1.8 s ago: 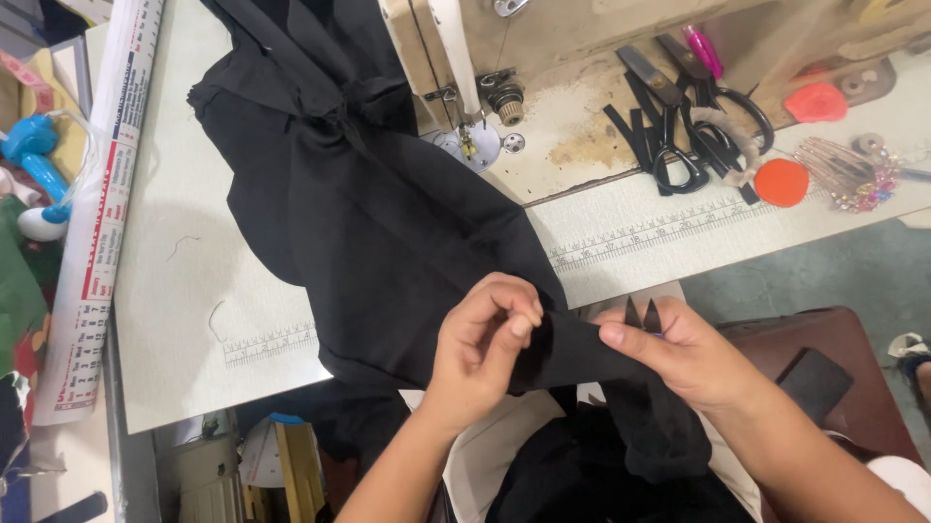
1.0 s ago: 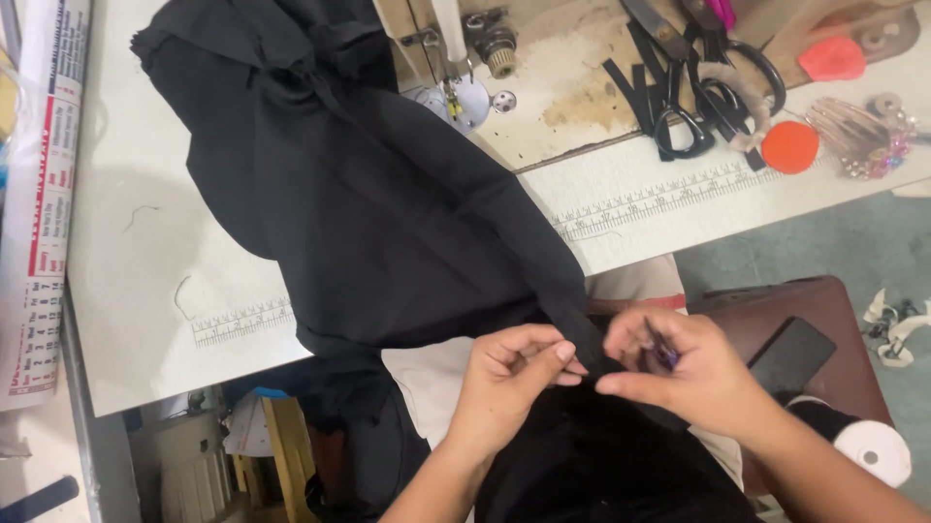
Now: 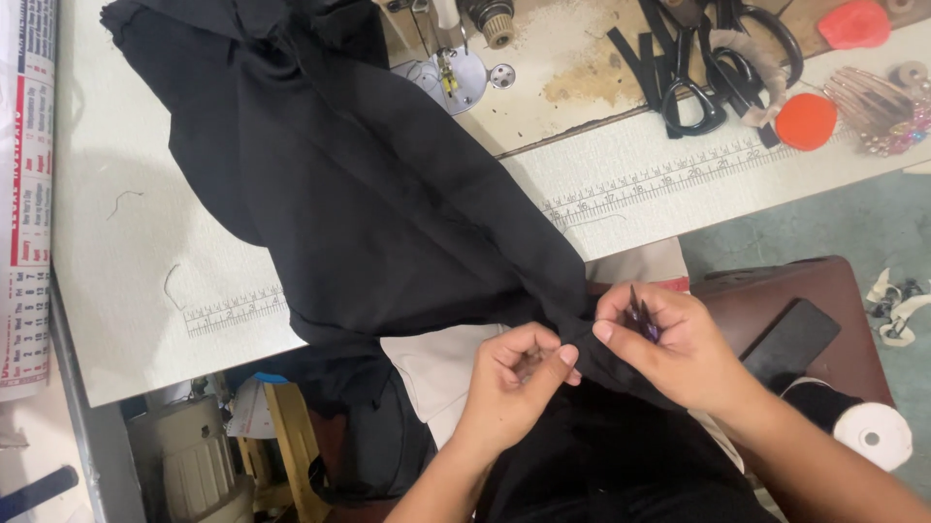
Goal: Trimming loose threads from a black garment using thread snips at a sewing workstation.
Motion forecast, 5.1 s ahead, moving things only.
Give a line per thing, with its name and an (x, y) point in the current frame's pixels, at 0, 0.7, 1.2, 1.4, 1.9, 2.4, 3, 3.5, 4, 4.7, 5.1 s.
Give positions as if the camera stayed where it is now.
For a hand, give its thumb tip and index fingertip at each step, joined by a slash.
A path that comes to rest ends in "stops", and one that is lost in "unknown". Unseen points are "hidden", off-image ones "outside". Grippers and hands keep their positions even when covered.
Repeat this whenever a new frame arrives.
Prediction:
black garment: (378, 196) (382, 198) (383, 198) (381, 201) (362, 206) (369, 199) (366, 201) (348, 205) (311, 128) (336, 171) (314, 152)
purple-handled thread snips: (643, 320) (650, 352) (619, 315) (628, 318) (610, 219) (605, 344) (595, 342) (593, 383) (566, 286) (526, 140) (542, 160)
left hand: (574, 350)/(563, 362) (567, 336)/(573, 349) (568, 349)/(566, 358) (552, 348)/(544, 365) (527, 379)/(516, 394) (537, 370)/(534, 375) (529, 360)/(529, 387) (525, 299)/(512, 327) (215, 229)/(261, 209) (385, 206)/(385, 128) (456, 212)/(440, 207)
right hand: (600, 327)/(610, 334) (590, 348)/(597, 339) (583, 338)/(601, 349) (591, 323)/(602, 334) (628, 227)/(595, 208) (560, 352)/(565, 355) (554, 344)/(570, 359) (540, 349)/(546, 332) outside (468, 177)/(454, 174) (489, 189)/(482, 198)

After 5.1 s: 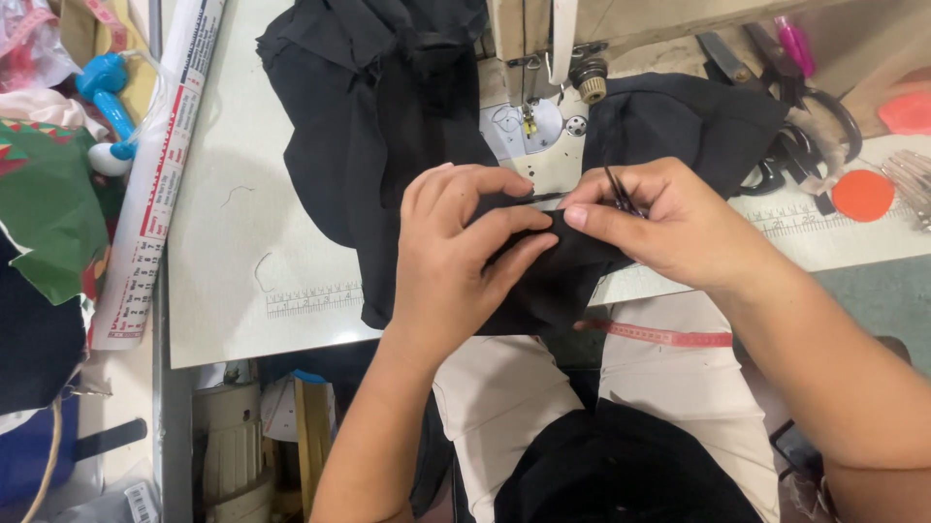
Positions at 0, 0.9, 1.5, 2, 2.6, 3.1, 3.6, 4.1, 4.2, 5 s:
black garment: (436, 167) (465, 177) (458, 192) (457, 192) (462, 189) (459, 194) (463, 194) (453, 193) (456, 189) (447, 205)
purple-handled thread snips: (623, 196) (704, 277) (677, 331) (672, 339) (712, 334) (669, 332) (637, 330) (672, 320) (645, 318) (612, 220)
left hand: (552, 228)/(539, 222) (451, 223)/(461, 240) (571, 280)/(598, 293) (556, 283)/(576, 312) (619, 309)/(617, 311) (604, 325)/(596, 331) (612, 330)/(601, 333) (597, 339)/(587, 343) (595, 339)/(587, 344) (555, 402)/(547, 379)
right hand: (571, 215)/(563, 223) (648, 284)/(644, 279) (628, 292)/(628, 279) (631, 284)/(625, 295) (644, 306)/(651, 299) (648, 280)/(653, 289) (620, 339)/(628, 325) (612, 365)/(614, 298) (593, 352)/(603, 313) (615, 216)/(594, 203)

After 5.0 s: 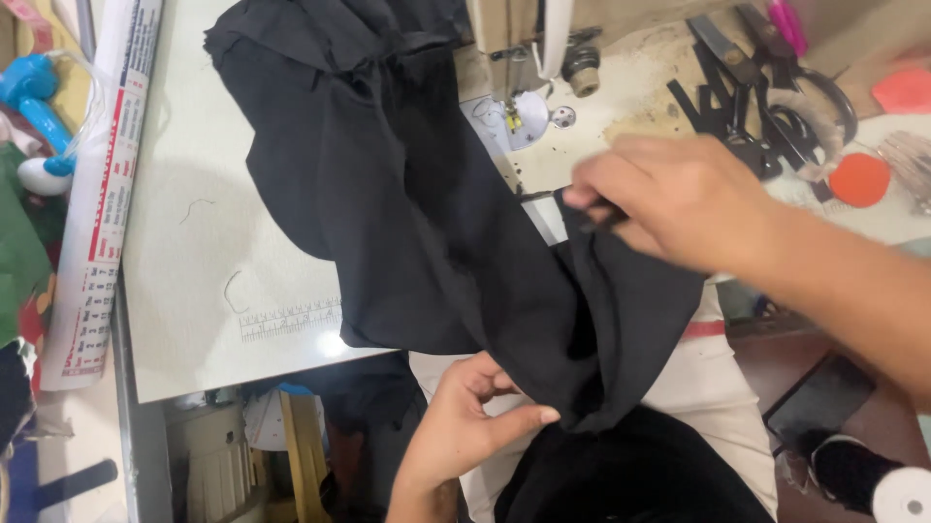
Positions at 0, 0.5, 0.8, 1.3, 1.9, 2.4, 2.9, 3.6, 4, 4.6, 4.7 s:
black garment: (429, 211) (432, 216) (432, 214) (434, 214) (427, 201) (429, 206) (432, 213) (452, 202) (431, 189) (438, 184) (439, 185)
purple-handled thread snips: (608, 218) (581, 355) (612, 430) (645, 270) (614, 325) (635, 281) (625, 325) (671, 317) (619, 280) (643, 302) (650, 301)
left hand: (558, 416)/(549, 391) (565, 401)/(549, 391) (554, 405)/(546, 396) (576, 379)/(548, 369) (560, 364)/(545, 354) (565, 371)/(545, 357) (580, 359)/(563, 350) (603, 315)/(596, 342) (541, 230)/(536, 268) (557, 257)/(558, 270) (562, 265)/(564, 268)
right hand: (611, 213)/(589, 201) (566, 361)/(562, 353) (573, 406)/(570, 417) (596, 289)/(595, 284) (600, 354)/(594, 319) (613, 310)/(603, 286) (588, 346)/(594, 336) (631, 328)/(636, 327) (598, 284)/(599, 256) (605, 267)/(610, 267) (619, 262)/(618, 267)

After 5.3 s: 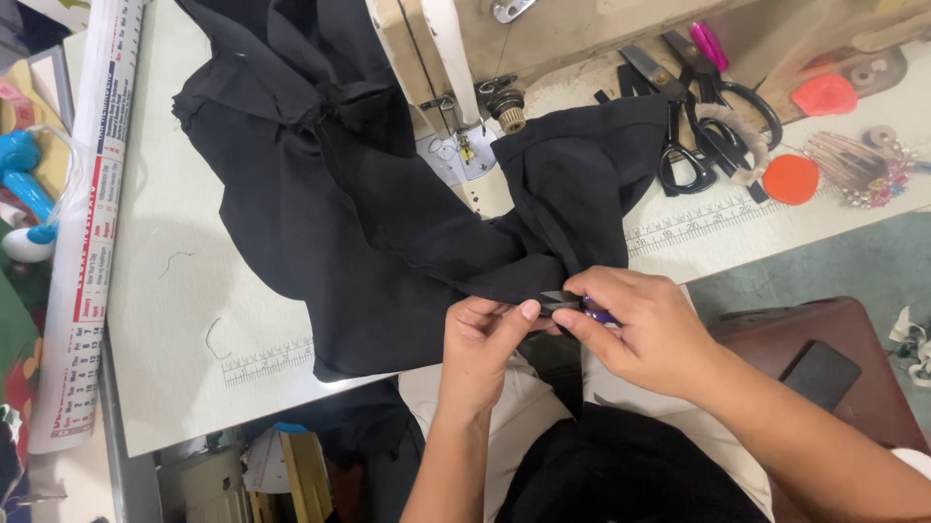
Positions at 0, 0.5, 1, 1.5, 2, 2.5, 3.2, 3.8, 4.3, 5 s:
black garment: (396, 225) (398, 222) (395, 214) (380, 210) (403, 227) (428, 258) (453, 248) (458, 239) stops
purple-handled thread snips: (579, 307) (600, 312) (635, 296) (718, 248) (669, 287) (783, 168) (614, 276) (505, 256) (499, 257) (496, 254)
left hand: (539, 305)/(540, 286) (542, 321)/(532, 305) (516, 286)/(507, 257) (541, 248)/(528, 247) (433, 245)/(446, 216) (319, 229)/(351, 221) (454, 248)/(451, 239) (487, 267)/(470, 234) stops
right hand: (563, 309)/(567, 296) (558, 318)/(562, 309) (599, 296)/(595, 291) (682, 250)/(669, 248) (617, 291)/(612, 281) (721, 156)/(720, 148) (589, 260)/(573, 252) (504, 269)/(503, 251) (501, 267)/(498, 246) (515, 265)/(512, 252)

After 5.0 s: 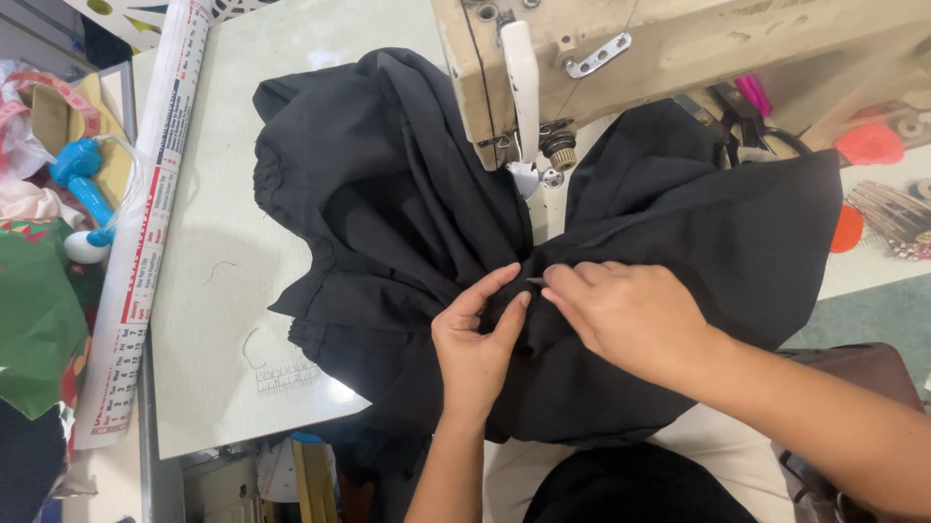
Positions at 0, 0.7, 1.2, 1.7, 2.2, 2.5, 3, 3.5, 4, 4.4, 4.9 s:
purple-handled thread snips: (538, 282) (558, 342) (558, 366) (606, 275) (562, 312) (561, 310) (548, 302) (541, 300) (573, 316) (588, 335) (580, 379)
left hand: (529, 298)/(514, 263) (538, 332)/(529, 300) (517, 303)/(529, 307) (497, 295)/(495, 278) (527, 307)/(521, 284) (530, 309)/(523, 285) (530, 309)/(523, 284) (531, 312)/(524, 284) (534, 327)/(495, 273) (511, 324)/(516, 296) (528, 340)/(531, 351)
right hand: (558, 294)/(553, 281) (552, 331)/(547, 318) (551, 336)/(541, 326) (593, 288)/(581, 255) (549, 324)/(549, 294) (549, 323)/(552, 291) (550, 316)/(550, 290) (556, 318)/(552, 297) (548, 319)/(549, 296) (551, 336)/(553, 305) (552, 357)/(559, 357)

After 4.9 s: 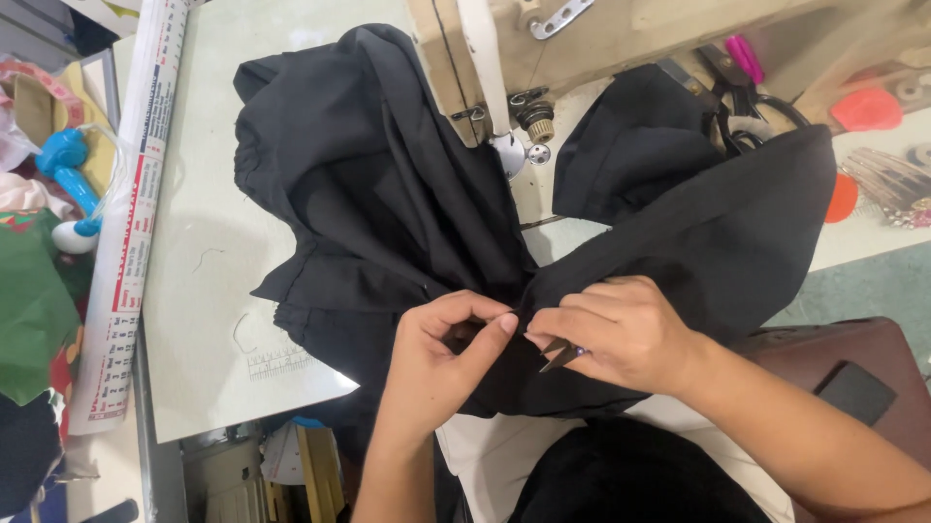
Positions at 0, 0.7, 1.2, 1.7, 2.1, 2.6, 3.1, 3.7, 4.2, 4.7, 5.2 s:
black garment: (487, 254) (489, 251) (492, 249) (492, 254) (487, 254) (483, 259) (487, 260) (490, 262) (474, 252) (469, 259) (471, 264)
purple-handled thread snips: (561, 354) (558, 355) (561, 364) (577, 334) (584, 366) (625, 338) (608, 290) (594, 346) (543, 321) (672, 297) (583, 308)
left hand: (509, 316)/(513, 327) (508, 295)/(515, 305) (524, 295)/(523, 307) (505, 304)/(508, 299) (499, 297)/(559, 294) (562, 324)/(505, 367) (546, 319)/(536, 349) (550, 325)/(499, 370) (505, 317)/(500, 338) (522, 307)/(536, 314) (526, 323)/(533, 334)
right hand: (534, 333)/(540, 332) (540, 325)/(526, 314) (540, 324)/(543, 323) (547, 320)/(540, 313) (593, 309)/(561, 305) (584, 322)/(574, 312) (568, 298)/(587, 309) (562, 333)/(562, 324) (551, 330)/(559, 321) (601, 285)/(628, 304) (538, 307)/(544, 320)

